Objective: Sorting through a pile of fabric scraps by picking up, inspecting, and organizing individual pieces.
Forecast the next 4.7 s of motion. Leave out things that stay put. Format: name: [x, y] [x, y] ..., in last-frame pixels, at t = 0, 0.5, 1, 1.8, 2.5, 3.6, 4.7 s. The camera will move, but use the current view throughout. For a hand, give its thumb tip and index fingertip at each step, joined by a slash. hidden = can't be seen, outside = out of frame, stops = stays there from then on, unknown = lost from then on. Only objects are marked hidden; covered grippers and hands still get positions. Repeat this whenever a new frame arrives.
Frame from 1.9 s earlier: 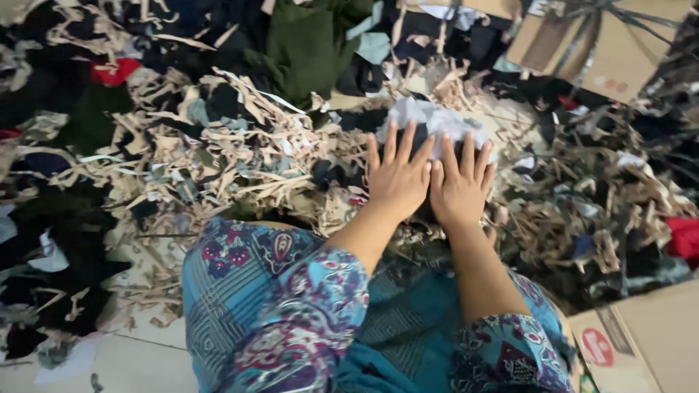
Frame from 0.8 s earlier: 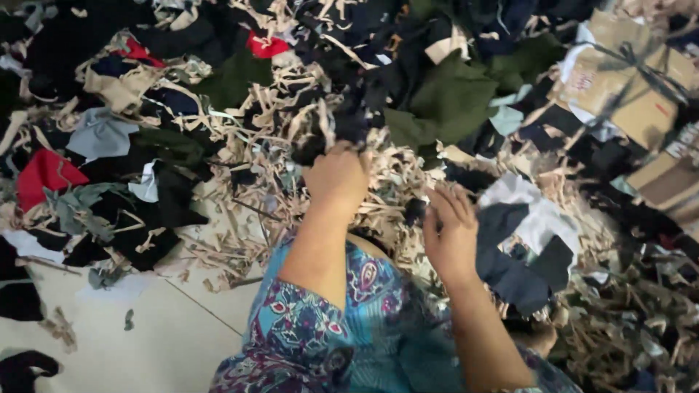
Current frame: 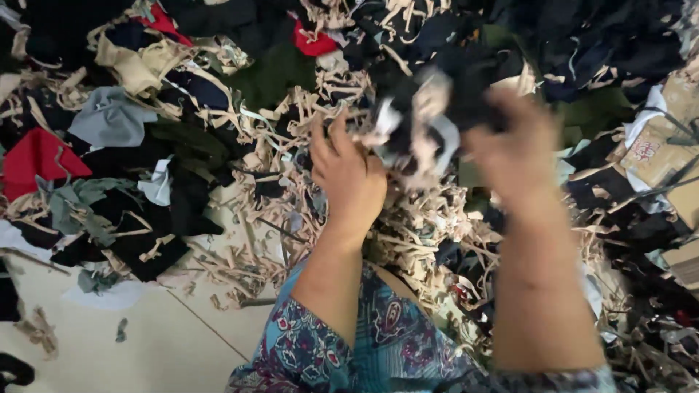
navy fabric scrap: [464, 104] [444, 159] [445, 207] outside outside outside [589, 303]
thin black fabric strip: hidden hidden hidden [628, 370] [605, 344] hidden outside
beige strip with white loop: [428, 115] [423, 187] [431, 182] [406, 196] stops
left hand: [365, 164]/[342, 111] [386, 148]/[376, 123] [417, 188]/[412, 181] [625, 352]/[649, 294] [593, 262]/[609, 282] [544, 279]/[552, 260] [542, 240]/[523, 219]
right hand: [462, 130]/[470, 99] [454, 225]/[449, 199] [443, 202]/[452, 191] outside outside [671, 337]/[688, 325] [541, 287]/[544, 274]

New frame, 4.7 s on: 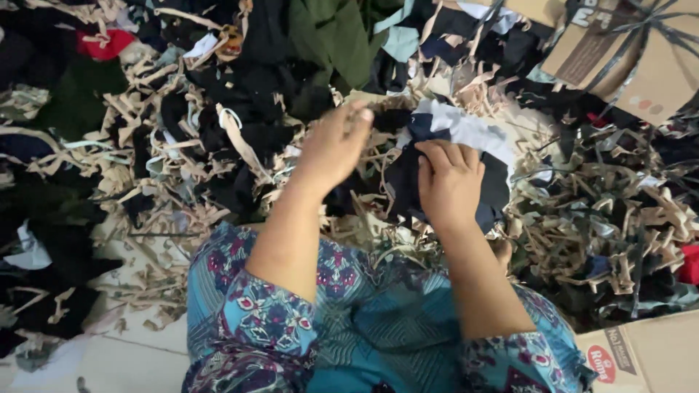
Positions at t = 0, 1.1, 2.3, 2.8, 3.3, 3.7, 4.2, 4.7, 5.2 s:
navy fabric scrap: [421, 153] [426, 171] stops
small black fabric scrap: hidden [466, 211] [469, 174] [494, 136] [495, 142] [495, 131] [464, 142] [441, 139] [441, 139]
left hand: [373, 116]/[366, 106] [472, 187]/[466, 180] [396, 115]/[410, 116] [454, 139]/[466, 128] [448, 180]/[472, 168] [442, 160]/[454, 135] [443, 181]/[449, 142] [420, 179]/[421, 153] [236, 134]/[245, 103]
right hand: [422, 162]/[418, 149] [503, 184]/[484, 175] [508, 210]/[514, 186] [537, 151]/[531, 136] [536, 148]/[545, 118] [520, 138]/[528, 135] [461, 168]/[462, 137] [453, 171]/[465, 138] [266, 141]/[273, 126]

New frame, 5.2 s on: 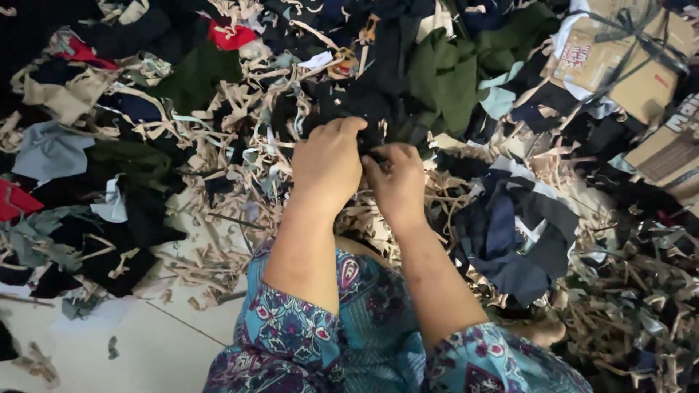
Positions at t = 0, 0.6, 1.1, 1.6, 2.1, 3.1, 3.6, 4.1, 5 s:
black scrap with pink mark: [374, 151] [633, 202] [550, 220] [541, 214] [544, 226] stops
large black fabric scrap: [360, 109] [360, 109] [360, 109] [363, 111] [378, 110] [508, 168] [502, 216] [559, 228] [673, 268]
left hand: [347, 149]/[362, 124] [388, 156]/[373, 148] [444, 193]/[436, 190] [378, 152]/[370, 127] [411, 196]/[402, 176] [497, 163]/[510, 164] [503, 179]/[513, 169] [490, 164]/[486, 155] [520, 298]/[541, 248]
right hand: [365, 161]/[375, 149] [689, 206]/[693, 206] [536, 259]/[535, 239] [505, 250]/[522, 222] [441, 163]/[429, 141] [528, 185]/[542, 153] [520, 248]/[469, 245] [606, 275]/[641, 253] outside

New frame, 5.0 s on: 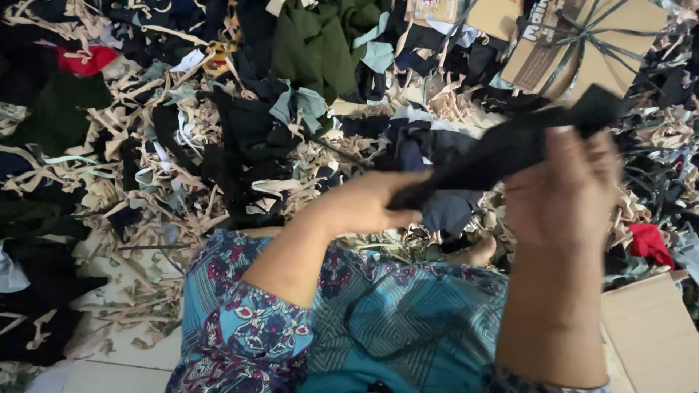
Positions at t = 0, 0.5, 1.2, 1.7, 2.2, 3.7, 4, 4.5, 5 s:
large black fabric scrap: [508, 147] [609, 224] [669, 234] [588, 170] [517, 145] [442, 155] [433, 155] [423, 143] [428, 158]
left hand: [418, 220]/[430, 171] [411, 207]/[424, 196] [479, 230]/[510, 193] [558, 166]/[673, 102] [505, 101]/[507, 64] [437, 161]/[441, 137] [438, 199]/[437, 159] [432, 203]/[420, 160] [422, 177]/[423, 140]
right hand: [554, 127]/[558, 117] outside outside [583, 235]/[584, 202] [544, 211]/[541, 196] [441, 168]/[447, 144] [446, 166]/[455, 139] [432, 117]/[436, 113] [433, 166]/[439, 141]

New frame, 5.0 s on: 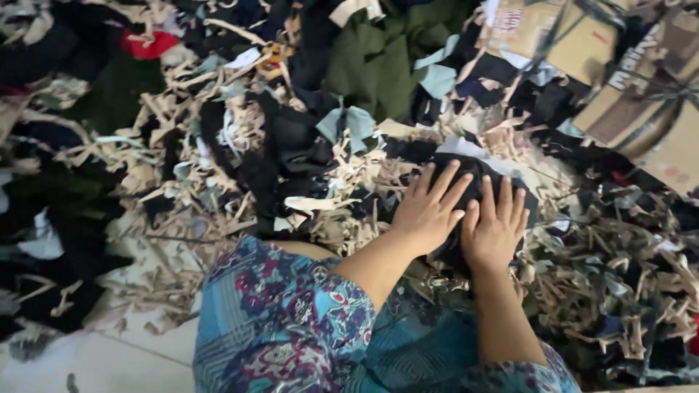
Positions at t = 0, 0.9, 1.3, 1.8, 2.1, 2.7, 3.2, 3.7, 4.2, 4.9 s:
large black fabric scrap: [470, 191] [488, 195] [488, 195] [488, 195] [488, 195] hidden hidden hidden hidden hidden
long black fabric scrap: hidden [307, 144] [448, 56] [512, 186] [546, 252] [475, 202] [474, 204] [487, 206] stops
small olive green fabric scrap: hidden hidden [393, 64] [659, 193] [621, 241] [507, 234] [500, 229] [563, 237] [562, 234] [484, 208]
left hand: [460, 214]/[469, 176] [271, 107]/[270, 105] [366, 159]/[340, 63] [337, 140]/[345, 125] [462, 173]/[491, 166] [443, 199]/[461, 183] [441, 210]/[442, 204] [453, 229]/[460, 228] [453, 217]/[477, 216] [470, 215]/[483, 186]
right hand: [474, 205]/[486, 179] [304, 130]/[306, 119] [436, 74]/[426, 59] outside [677, 265]/[686, 269] [552, 259]/[543, 239] [517, 256]/[524, 246] [583, 241]/[590, 230] [586, 240]/[590, 227] [473, 222]/[489, 198]

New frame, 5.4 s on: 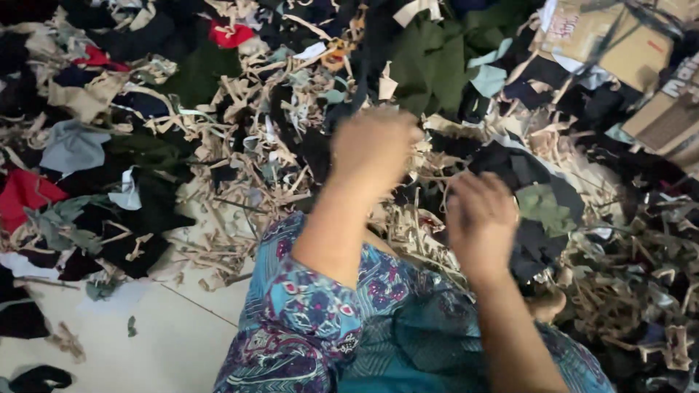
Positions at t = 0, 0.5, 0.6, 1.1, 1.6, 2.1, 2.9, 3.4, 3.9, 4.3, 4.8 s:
tapered black fabric scrap: [355, 104] [400, 89] [458, 40] [623, 99] [537, 208] [598, 199] [510, 194] [502, 177] [509, 201] stops
curved black fabric scrap: hidden hidden hidden [304, 137] [304, 137] [304, 137] [304, 137] [304, 137] [320, 114] [380, 94] [437, 125]
left hand: [418, 140]/[411, 142] [338, 63]/[354, 39] [346, 57]/[363, 28] [528, 186]/[548, 182] [535, 187]/[574, 168] [562, 199]/[594, 154] [486, 202]/[479, 186] [472, 196]/[472, 186] [343, 143]/[334, 139] [362, 81]/[354, 72] [357, 95]/[361, 85]
right hand: [456, 197]/[454, 179] [447, 118]/[426, 74] [513, 32]/[492, 14] [683, 104]/[681, 103] [622, 239]/[616, 232] [608, 199]/[619, 178] [566, 192]/[561, 173] [473, 202]/[494, 173] [421, 178]/[424, 164] [431, 123]/[424, 104] [508, 148]/[513, 138]

